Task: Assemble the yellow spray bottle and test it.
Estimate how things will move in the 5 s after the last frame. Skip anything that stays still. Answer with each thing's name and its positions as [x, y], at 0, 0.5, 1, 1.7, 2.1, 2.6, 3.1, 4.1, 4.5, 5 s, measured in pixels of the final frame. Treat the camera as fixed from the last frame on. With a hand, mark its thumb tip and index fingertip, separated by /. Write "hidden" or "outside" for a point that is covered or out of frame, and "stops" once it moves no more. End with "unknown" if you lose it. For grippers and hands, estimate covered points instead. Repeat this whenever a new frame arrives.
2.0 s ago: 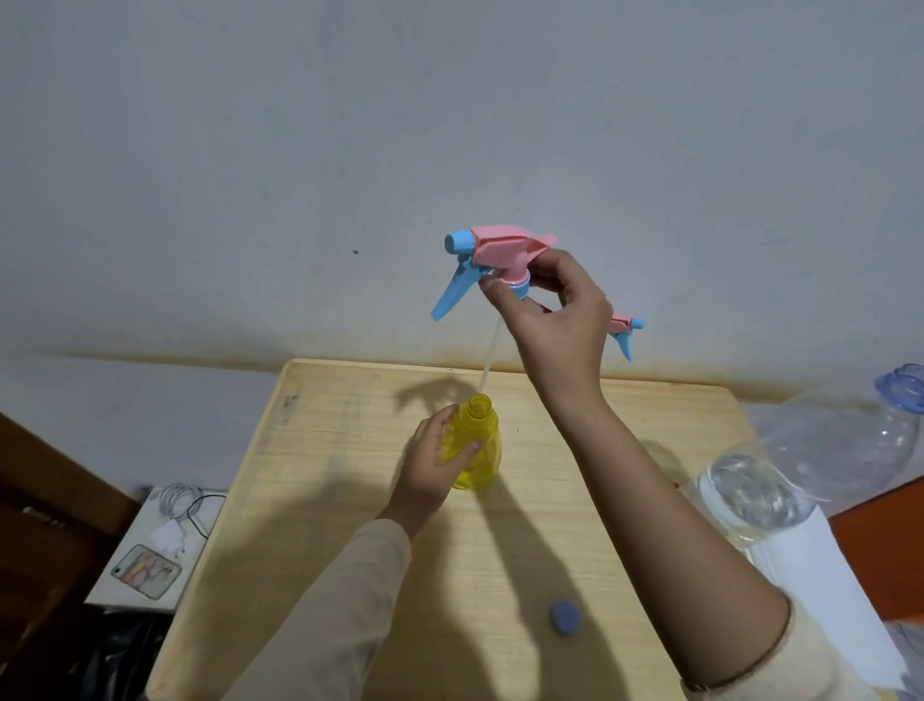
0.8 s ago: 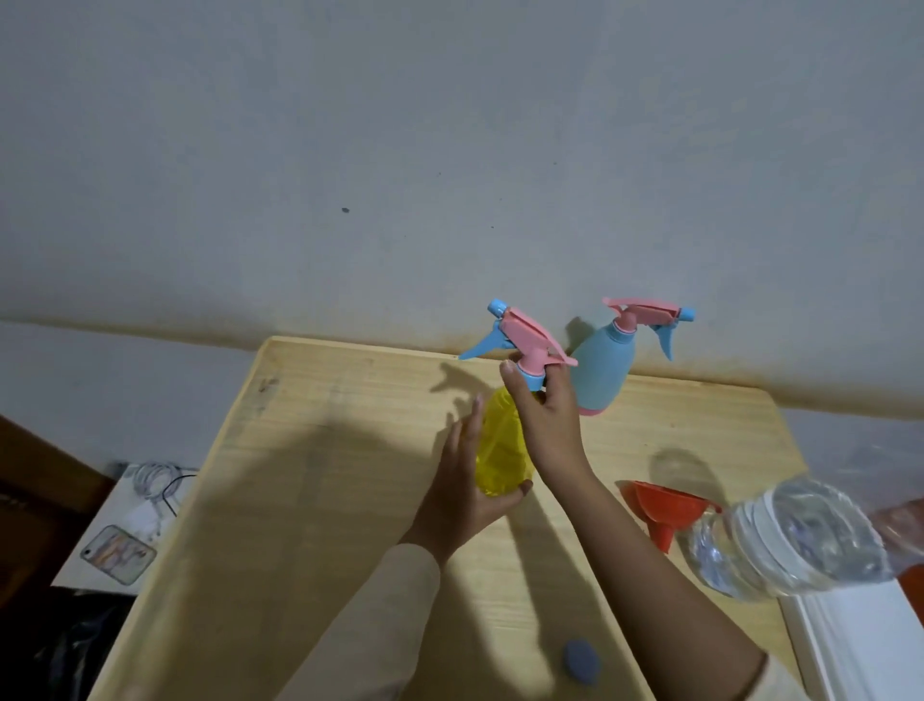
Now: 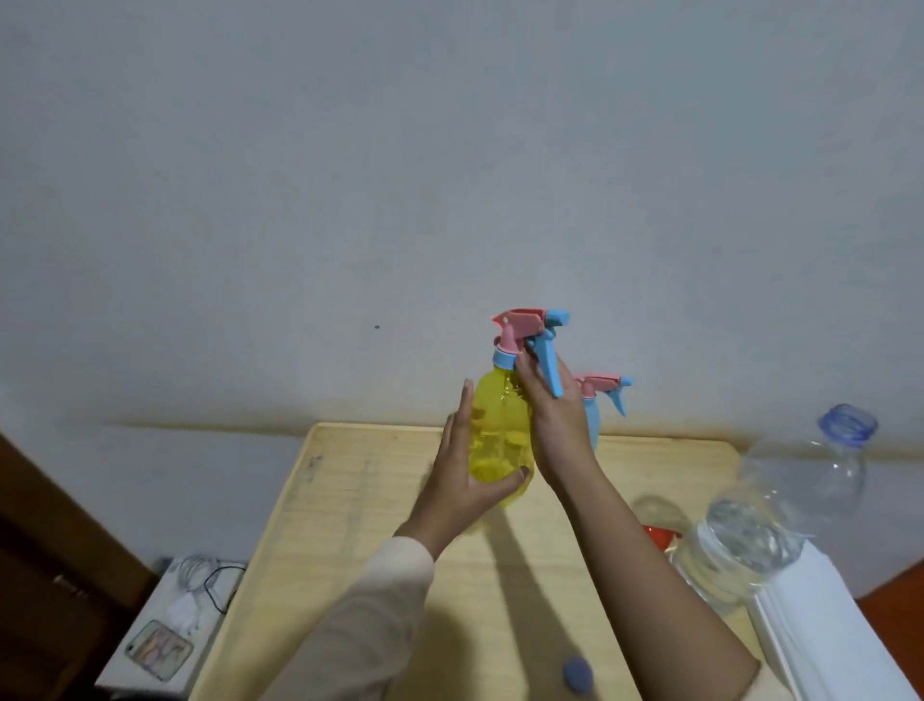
yellow translucent spray bottle body: [501, 431] [499, 435] [506, 449] [511, 511] [530, 557] [504, 587] [491, 600] outside outside outside
pink and blue trigger spray head: [523, 327] [510, 316] [516, 336] [510, 387] [523, 425] [493, 445] [468, 462] [449, 546] [447, 552] [443, 564]
left hand: [531, 470]/[471, 377] [523, 470]/[479, 373] [525, 489]/[481, 393] [546, 540]/[492, 450] [572, 593]/[511, 500] [534, 623]/[494, 524] [419, 551]/[411, 549] [366, 647]/[359, 645] [362, 648]/[356, 649] [359, 653]/[350, 659]
right hand: [506, 353]/[509, 342] [509, 355]/[499, 338] [501, 369]/[501, 369] [506, 421]/[513, 425] [521, 457]/[522, 448] [471, 453]/[459, 446] [452, 468]/[446, 473] [441, 557]/[449, 567] [439, 563]/[448, 574] [434, 570]/[440, 582]

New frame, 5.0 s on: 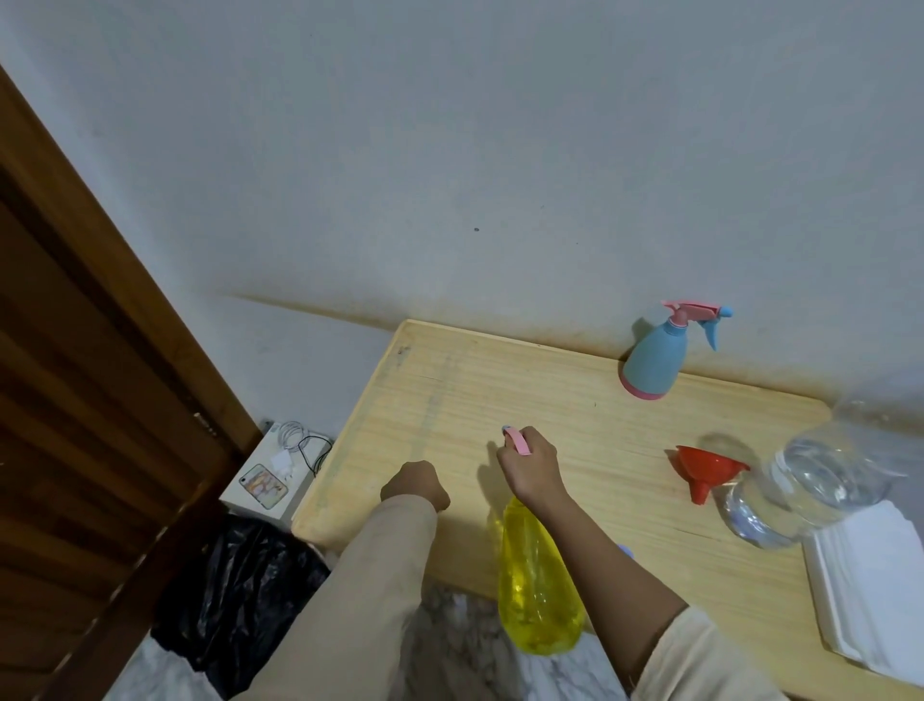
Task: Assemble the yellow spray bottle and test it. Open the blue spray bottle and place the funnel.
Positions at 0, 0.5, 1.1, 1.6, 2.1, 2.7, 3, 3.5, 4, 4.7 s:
yellow translucent spray bottle body: [539, 581] [522, 581] [548, 453] [575, 351] [556, 340] stops
pink and blue trigger spray head: [517, 441] [509, 441] [584, 340] [616, 289] [587, 284] [578, 279] stops
blue spray bottle body with pink base: [654, 361] [654, 361] [654, 361] [654, 361] [654, 361] [654, 361] [654, 361] [655, 350] [658, 357] [572, 446]
pink and blue trigger spray head: [696, 312] [696, 312] [696, 312] [696, 312] [696, 312] [696, 312] [696, 312] [696, 312] [717, 310] [644, 376]
left hand: [434, 499]/[428, 499] [427, 501]/[422, 501] [513, 422]/[528, 408] [600, 363]/[587, 326] [579, 343]/[567, 317] [564, 336]/[546, 326] [562, 376]/[552, 357] [657, 359]/[639, 337] [664, 371]/[648, 339] [569, 496]/[571, 406]
right hand: [507, 445]/[512, 454] [499, 448]/[503, 453] [567, 347]/[567, 343] [590, 293]/[617, 274] [569, 297]/[602, 279] [566, 288]/[597, 282] [603, 309]/[620, 301] [652, 335]/[679, 327] [664, 328]/[683, 319] [615, 385]/[593, 386]

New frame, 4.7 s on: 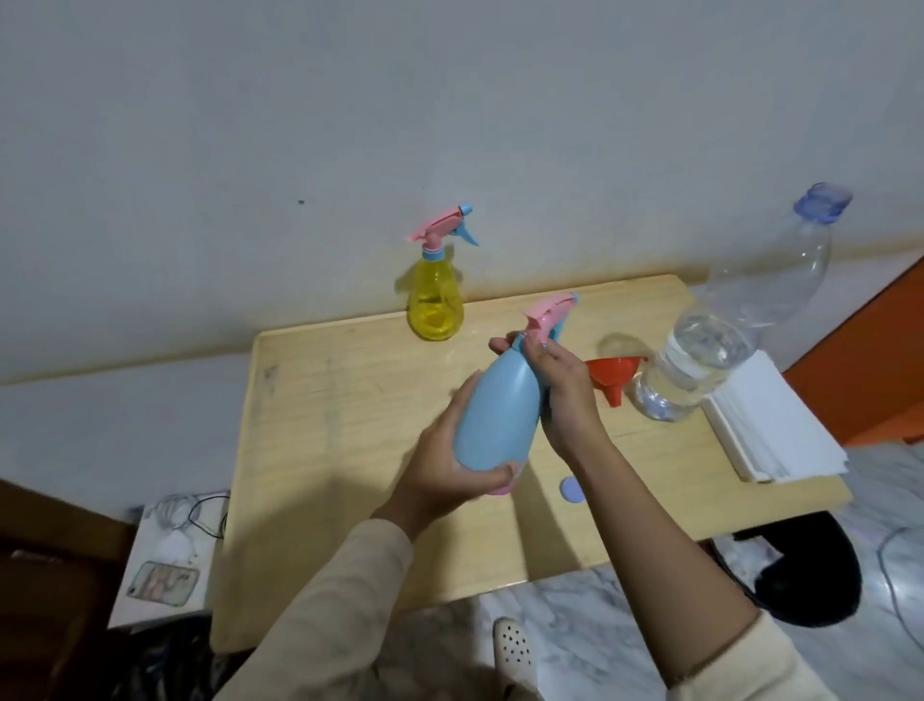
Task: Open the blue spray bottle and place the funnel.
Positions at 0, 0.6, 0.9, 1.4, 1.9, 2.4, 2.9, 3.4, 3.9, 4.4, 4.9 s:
blue spray bottle body with pink base: [500, 412] [481, 393] [484, 376] [486, 361] [470, 391] [464, 394] [459, 420] [460, 417] [458, 418] [451, 425] [449, 425]
pink and blue trigger spray head: [549, 315] [496, 276] [502, 261] [523, 241] [597, 129] [536, 381] [528, 394] stops
red plastic funnel: [612, 376] [612, 376] [612, 376] [612, 376] [612, 376] [612, 376] [612, 376] [615, 355] [546, 329] [460, 349] [452, 362]
left hand: [517, 466]/[485, 372] [512, 441]/[460, 354] [515, 421]/[465, 340] [519, 408]/[478, 323] [502, 438]/[453, 362] [498, 436]/[448, 370] [492, 449]/[443, 384] [492, 452]/[441, 384] [488, 433]/[438, 391] [483, 429]/[438, 395] [476, 434]/[435, 404]
right hand: [522, 334]/[501, 342] [497, 315]/[498, 314] [500, 291]/[509, 284] [500, 277]/[496, 279] [564, 165]/[550, 186] [537, 402]/[545, 402] [578, 374]/[634, 365] [579, 344]/[650, 344] [527, 335]/[566, 323] [455, 395]/[482, 327] [432, 399]/[471, 338]

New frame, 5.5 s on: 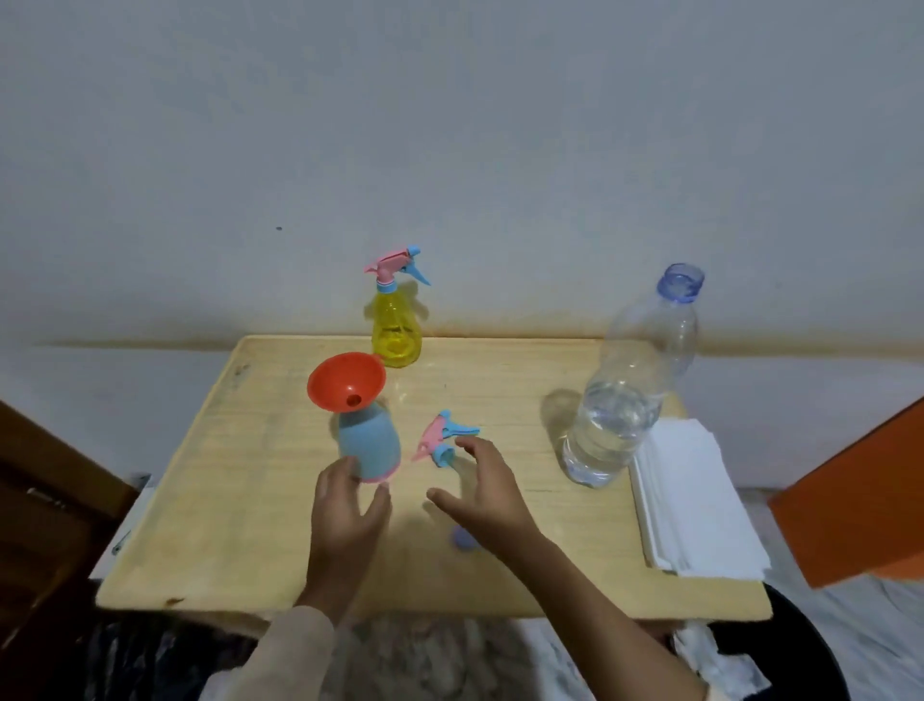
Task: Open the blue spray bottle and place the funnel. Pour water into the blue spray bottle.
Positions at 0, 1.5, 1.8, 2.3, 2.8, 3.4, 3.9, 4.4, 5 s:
large clear plastic water bottle: [630, 383] [532, 390] [516, 421] [526, 404] [525, 395] [526, 389] [525, 392] [526, 390] [534, 394]
left hand: [386, 487]/[366, 458] [477, 347]/[410, 324] [448, 395]/[396, 385] [429, 391]/[393, 392] [428, 387]/[398, 393] [434, 380]/[401, 383] [430, 385]/[402, 389] [434, 384]/[402, 386] [456, 349]/[411, 342]
right hand: [435, 491]/[459, 440] [553, 452]/[562, 351] [558, 479]/[547, 380] [566, 451]/[543, 358] [572, 435]/[541, 346] [575, 436]/[546, 344] [576, 437]/[544, 347] [576, 434]/[544, 346] [565, 445]/[561, 350]

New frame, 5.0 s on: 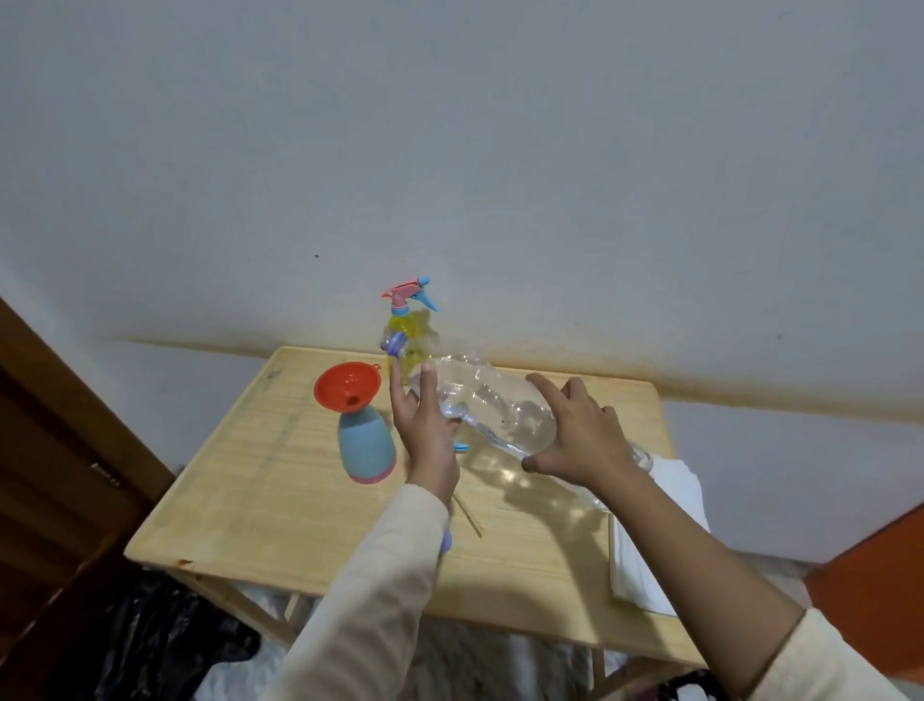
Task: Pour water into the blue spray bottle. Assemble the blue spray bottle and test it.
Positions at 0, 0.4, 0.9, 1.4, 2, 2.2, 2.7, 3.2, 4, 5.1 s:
pink and blue trigger spray head: [461, 448] [461, 448] [461, 448] [461, 448] [461, 448] [461, 448] [461, 448] [461, 448] [461, 448] [409, 375]
red plastic funnel: [348, 386] [348, 386] [348, 386] [348, 386] [348, 386] [348, 386] [343, 384] [351, 363] [501, 449] [511, 452]
large clear plastic water bottle: [502, 411] [572, 377] [609, 374] [610, 381] [592, 395] stops
left hand: [429, 362]/[397, 354] [574, 317]/[536, 276] [635, 348]/[620, 294] [636, 361]/[619, 304] [507, 434]/[495, 384] [393, 467]/[382, 442] [336, 447]/[332, 419] [366, 436]/[357, 414] [375, 438]/[352, 410] [376, 436]/[351, 412]
right hand: [523, 459]/[529, 373] [547, 441]/[602, 367] [574, 432]/[623, 380] [576, 436]/[627, 389] [534, 471]/[555, 429] [438, 474]/[462, 435] [308, 408]/[366, 345] [318, 381]/[362, 338] [475, 462]/[514, 426] [400, 390]/[403, 383]

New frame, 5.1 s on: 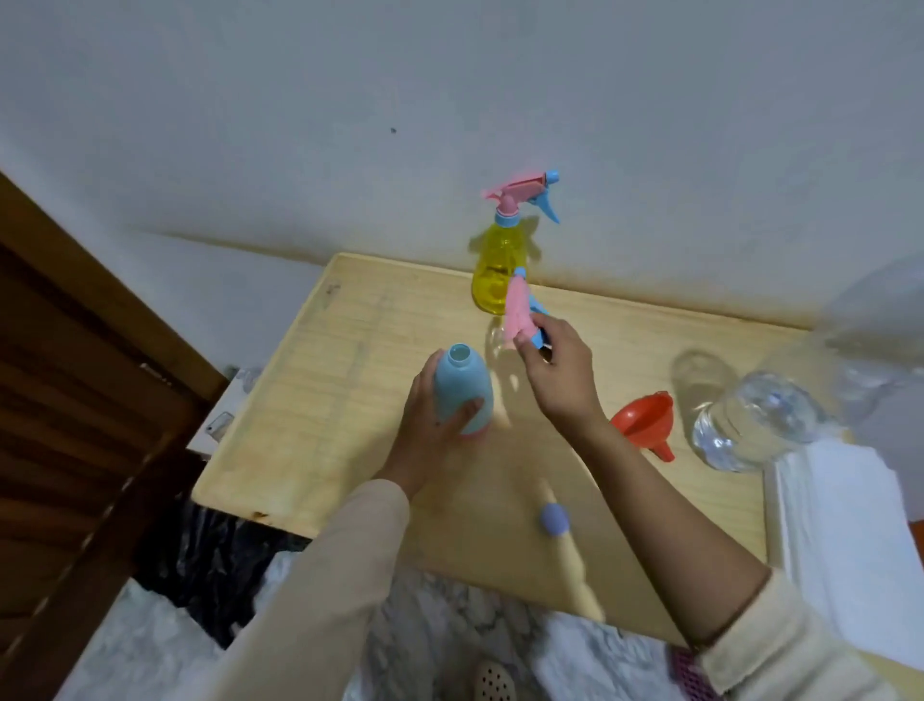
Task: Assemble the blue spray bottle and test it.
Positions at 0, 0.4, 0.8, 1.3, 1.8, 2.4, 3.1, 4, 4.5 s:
blue spray bottle body with pink base: [463, 390] [463, 390] [465, 390] [464, 391] [465, 392] [477, 351] [446, 311] [453, 302] [450, 300]
pink and blue trigger spray head: [520, 311] [512, 178] [484, 199] [464, 264] [457, 316] [515, 235] [472, 141] [467, 110] [445, 110]
left hand: [485, 394]/[442, 353] [485, 402]/[444, 356] [482, 401]/[445, 353] [481, 397]/[440, 348] [491, 408]/[436, 356] [511, 381]/[461, 286] [480, 367]/[411, 231] [493, 370]/[416, 211] [486, 363]/[408, 220]
right hand: [519, 337]/[519, 326] [486, 220]/[488, 209] [465, 244]/[463, 230] [454, 304]/[455, 284] [463, 345]/[455, 325] [469, 266]/[483, 260] [453, 212]/[453, 184] [450, 166]/[440, 170] [446, 152]/[432, 157]

